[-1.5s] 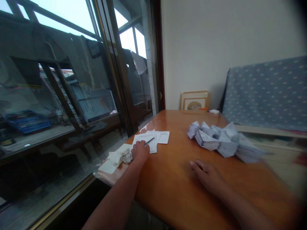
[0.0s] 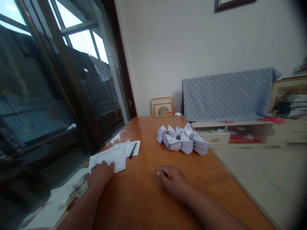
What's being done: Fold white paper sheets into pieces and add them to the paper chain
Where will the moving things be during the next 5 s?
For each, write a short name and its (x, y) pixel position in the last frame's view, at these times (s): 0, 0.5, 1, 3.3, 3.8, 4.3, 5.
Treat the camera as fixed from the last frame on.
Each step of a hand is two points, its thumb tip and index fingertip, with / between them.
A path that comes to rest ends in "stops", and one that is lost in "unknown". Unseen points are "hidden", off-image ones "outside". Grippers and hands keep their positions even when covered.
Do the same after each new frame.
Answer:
white printed paper sheet: (108, 160) (108, 161) (109, 161) (163, 188) (167, 181) (163, 174) (163, 184)
left hand: (112, 162)/(106, 166) (112, 163)/(107, 167) (108, 160)/(105, 162) (145, 157)/(142, 160) (167, 222)/(169, 187) (160, 200)/(161, 199) (158, 209)/(163, 203)
right hand: (159, 173)/(165, 180) (159, 175)/(164, 182) (159, 174)/(165, 181) (174, 165)/(170, 154) (176, 162)/(174, 163) (179, 159)/(180, 157) (169, 160)/(168, 157)

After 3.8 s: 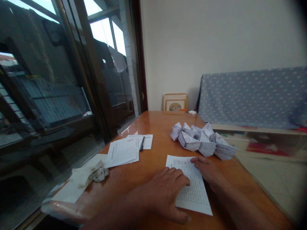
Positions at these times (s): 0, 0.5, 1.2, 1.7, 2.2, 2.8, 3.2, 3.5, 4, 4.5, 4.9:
white printed paper sheet: (187, 181) (182, 173) (186, 184) (186, 183) (187, 178) (181, 168) (186, 173) stops
left hand: (190, 226)/(191, 188) (179, 200)/(180, 199) (177, 209)/(182, 203) (178, 211)/(180, 200) (175, 197)/(176, 197) (176, 176)/(176, 168) unknown
right hand: (194, 162)/(191, 163) (197, 160)/(198, 157) (196, 160)/(193, 156) (201, 161)/(198, 159) (196, 165)/(197, 172) (198, 184)/(196, 188) (200, 176)/(199, 179) (197, 169)/(200, 172) (196, 170)/(197, 169) stops

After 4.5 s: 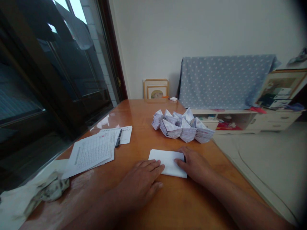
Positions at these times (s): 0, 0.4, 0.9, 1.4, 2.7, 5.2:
white printed paper sheet: (167, 163) (167, 165) (168, 173) (169, 173) (168, 172) (164, 165)
left hand: (162, 185)/(167, 168) (164, 191)/(169, 173) (167, 189)/(170, 185) (166, 189)/(170, 181) (164, 188)/(172, 177) unknown
right hand: (178, 160)/(178, 155) (177, 162)/(177, 157) (178, 167)/(178, 162) (179, 168)/(179, 161) (184, 165)/(180, 164) (169, 187)/(171, 184)

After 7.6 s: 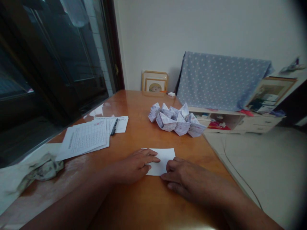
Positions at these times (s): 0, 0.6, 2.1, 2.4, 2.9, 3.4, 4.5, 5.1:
white printed paper sheet: (159, 161) (158, 161) (157, 163) (159, 162) (159, 161) (157, 172) (159, 178) (160, 181)
left hand: (152, 167)/(161, 162) (144, 165)/(157, 161) (142, 166)/(156, 162) (147, 168)/(156, 162) (150, 173)/(157, 163) (153, 165)/(155, 162) (153, 172)/(151, 163) (154, 172)/(155, 161)
right hand: (171, 185)/(167, 188) (160, 183)/(154, 184) (184, 193)/(176, 180) (188, 180)/(189, 182) (170, 159)/(165, 151) (168, 183)/(172, 185) (165, 148)/(164, 147) (170, 154)/(170, 156)

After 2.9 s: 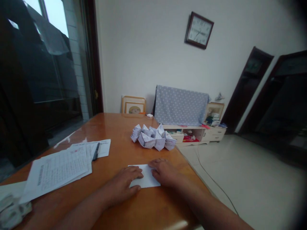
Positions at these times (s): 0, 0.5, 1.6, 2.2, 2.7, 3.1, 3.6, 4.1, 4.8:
white printed paper sheet: (144, 176) (144, 185) (146, 191) (147, 193) (146, 190) (146, 190) (146, 173) (145, 169) (145, 169)
left hand: (138, 188)/(143, 177) (140, 178)/(142, 177) (141, 186)/(138, 179) (141, 186)/(141, 176) (143, 183)/(144, 180) (142, 183)/(143, 179) (146, 187)/(145, 172) (131, 180)/(138, 177) (135, 176)/(136, 175)
right hand: (154, 171)/(149, 166) (153, 191)/(157, 193) (149, 163)/(148, 162) (153, 168)/(154, 169) (154, 173)/(154, 171) (155, 172)/(156, 172) (156, 163)/(157, 159) (160, 166)/(156, 165) (154, 174)/(154, 177)

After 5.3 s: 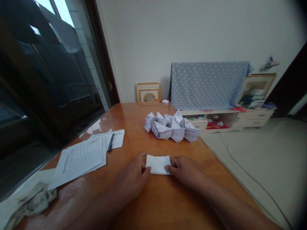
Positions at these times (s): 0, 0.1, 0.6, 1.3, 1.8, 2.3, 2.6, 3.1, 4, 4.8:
left hand: (149, 167)/(147, 156) (149, 167)/(148, 157) (159, 179)/(166, 167) (162, 185)/(164, 165) (162, 185)/(163, 165) (162, 186)/(163, 165) (163, 186)/(163, 165) (164, 193)/(166, 168) (167, 193)/(167, 171) (170, 196)/(168, 170)
right hand: (168, 167)/(175, 172) (168, 168)/(175, 172) (169, 166)/(175, 171) (170, 164)/(175, 170) (172, 166)/(176, 170) (173, 165)/(171, 162) (173, 165)/(167, 160) stops

